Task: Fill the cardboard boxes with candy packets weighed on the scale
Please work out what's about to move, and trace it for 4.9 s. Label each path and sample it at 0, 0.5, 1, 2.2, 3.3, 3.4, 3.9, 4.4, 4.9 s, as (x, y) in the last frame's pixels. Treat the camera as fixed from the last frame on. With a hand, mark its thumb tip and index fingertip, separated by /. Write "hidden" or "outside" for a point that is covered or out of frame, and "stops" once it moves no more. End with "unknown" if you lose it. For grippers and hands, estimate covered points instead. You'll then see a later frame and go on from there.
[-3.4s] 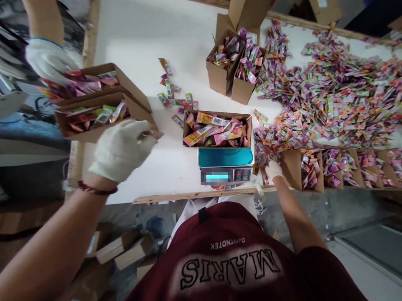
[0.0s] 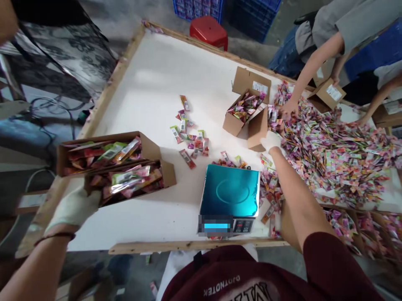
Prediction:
cardboard box of candy: (129, 181) (124, 160) stops
cardboard box of candy: (259, 130) (254, 184) (258, 210) (258, 209) (259, 205) (259, 203) (253, 198) (114, 201) (114, 165)
cardboard box of candy: (242, 111) (242, 111) (242, 111) (242, 111) (242, 111) (242, 111) (242, 111) (241, 112) (247, 125)
handful of candy packets: hidden hidden hidden (321, 199) (261, 192) (260, 191) hidden hidden hidden
left hand: (104, 189)/(94, 194) (118, 188)/(118, 173) (224, 200)/(224, 183) (201, 212)/(198, 198) (256, 220)/(254, 205) (261, 221)/(258, 208) (248, 216)/(251, 210) (115, 228)/(138, 219) (129, 173)/(132, 175)
right hand: (257, 136)/(262, 137) (273, 210)/(268, 210) (293, 225)/(284, 211) (319, 204)/(315, 193) (265, 201)/(258, 199) (266, 201)/(259, 197) (318, 195)/(313, 186) (226, 112)/(229, 112) (262, 136)/(261, 133)

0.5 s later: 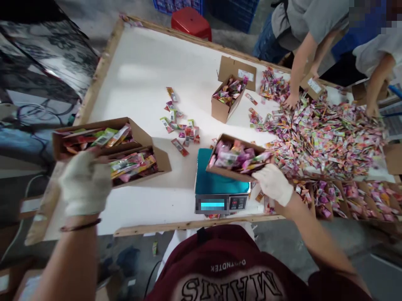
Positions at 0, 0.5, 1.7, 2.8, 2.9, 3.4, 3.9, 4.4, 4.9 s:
cardboard box of candy: (239, 159) (240, 175) (240, 174) (241, 171) (241, 170) (237, 169) (107, 179) (105, 151) (115, 150)
cardboard box of candy: (227, 96) (227, 96) (227, 96) (227, 96) (227, 96) (227, 96) (225, 97) (231, 109) (227, 177)
handful of candy packets: hidden hidden (298, 163) (246, 165) (245, 164) hidden hidden hidden hidden
left hand: (108, 164)/(108, 153) (206, 166)/(208, 155) (185, 176)/(183, 166) (234, 177)/(233, 168) (239, 179)/(238, 172) (234, 185)/(237, 181) (111, 202)/(133, 196) (121, 158)/(123, 162) (204, 171)/(205, 161)
right hand: (258, 180)/(254, 181) (272, 186)/(263, 174) (296, 167)/(294, 159) (250, 173)/(244, 172) (251, 172)/(245, 170) (294, 158)/(290, 152) (208, 95)/(212, 96) (243, 115)/(242, 113) (251, 193)/(245, 194)

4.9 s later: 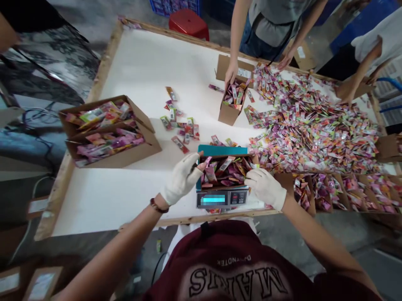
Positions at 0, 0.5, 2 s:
left hand: (202, 164)/(204, 155) (180, 179)/(180, 166) (206, 182)/(207, 178)
right hand: (249, 186)/(244, 187) (245, 178)/(238, 163) (275, 174)/(274, 166)

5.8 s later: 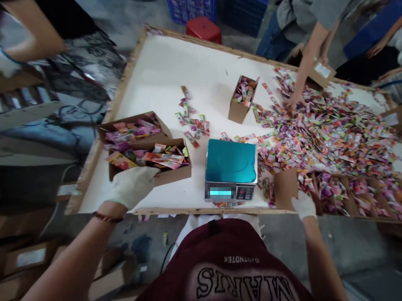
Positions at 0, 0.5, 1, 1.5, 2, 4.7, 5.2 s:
cardboard box of candy: (151, 161) (136, 138) (145, 140) stops
cardboard box of candy: (294, 191) (246, 154) (239, 162) (239, 162) (242, 159) (246, 163) (238, 160)
cardboard box of candy: (331, 195) (331, 195) (331, 195) (331, 195) (331, 195) (331, 195) (323, 192)
left hand: (154, 177)/(158, 177) (149, 146)/(140, 154) (193, 171)/(193, 165) (225, 151)/(215, 144) (235, 166)/(237, 163) (232, 175)/(226, 176) (241, 177)/(243, 174)
right hand: (287, 189)/(287, 187) (259, 173)/(255, 173) (276, 165)/(278, 153) (252, 161)/(256, 149) (291, 157)/(283, 156) (283, 176)/(279, 176) (303, 191)/(307, 189)

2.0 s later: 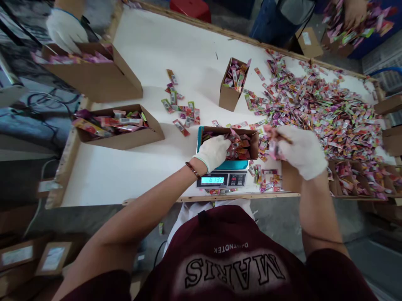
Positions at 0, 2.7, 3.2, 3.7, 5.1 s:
cardboard box of candy: (231, 145) (234, 146) (227, 146) (125, 152) (129, 142)
cardboard box of candy: (308, 180) (308, 180) (309, 176) (262, 139) (233, 148)
left hand: (224, 151)/(227, 149) (219, 158)/(213, 160) (230, 162)/(233, 160) (140, 168)/(149, 167) (210, 139)/(213, 139)
right hand: (279, 139)/(272, 139) (273, 161)/(269, 161) (292, 176)/(295, 174) (268, 165)/(267, 165) unknown

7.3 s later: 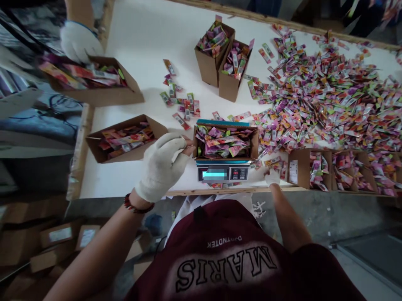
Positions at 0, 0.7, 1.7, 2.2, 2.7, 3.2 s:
cardboard box of candy: (225, 142) (225, 142) (132, 163) (122, 128) (112, 127) (112, 127)
cardboard box of candy: (310, 170) (311, 168) (214, 132) stops
left hand: (190, 148)/(191, 148) (208, 149)/(209, 149) (142, 175)/(144, 178) (137, 138)/(131, 144) (187, 126)/(187, 125) (202, 134)/(204, 136)
right hand: (257, 163)/(260, 157) (288, 157)/(298, 151) (224, 148)/(217, 148) unknown

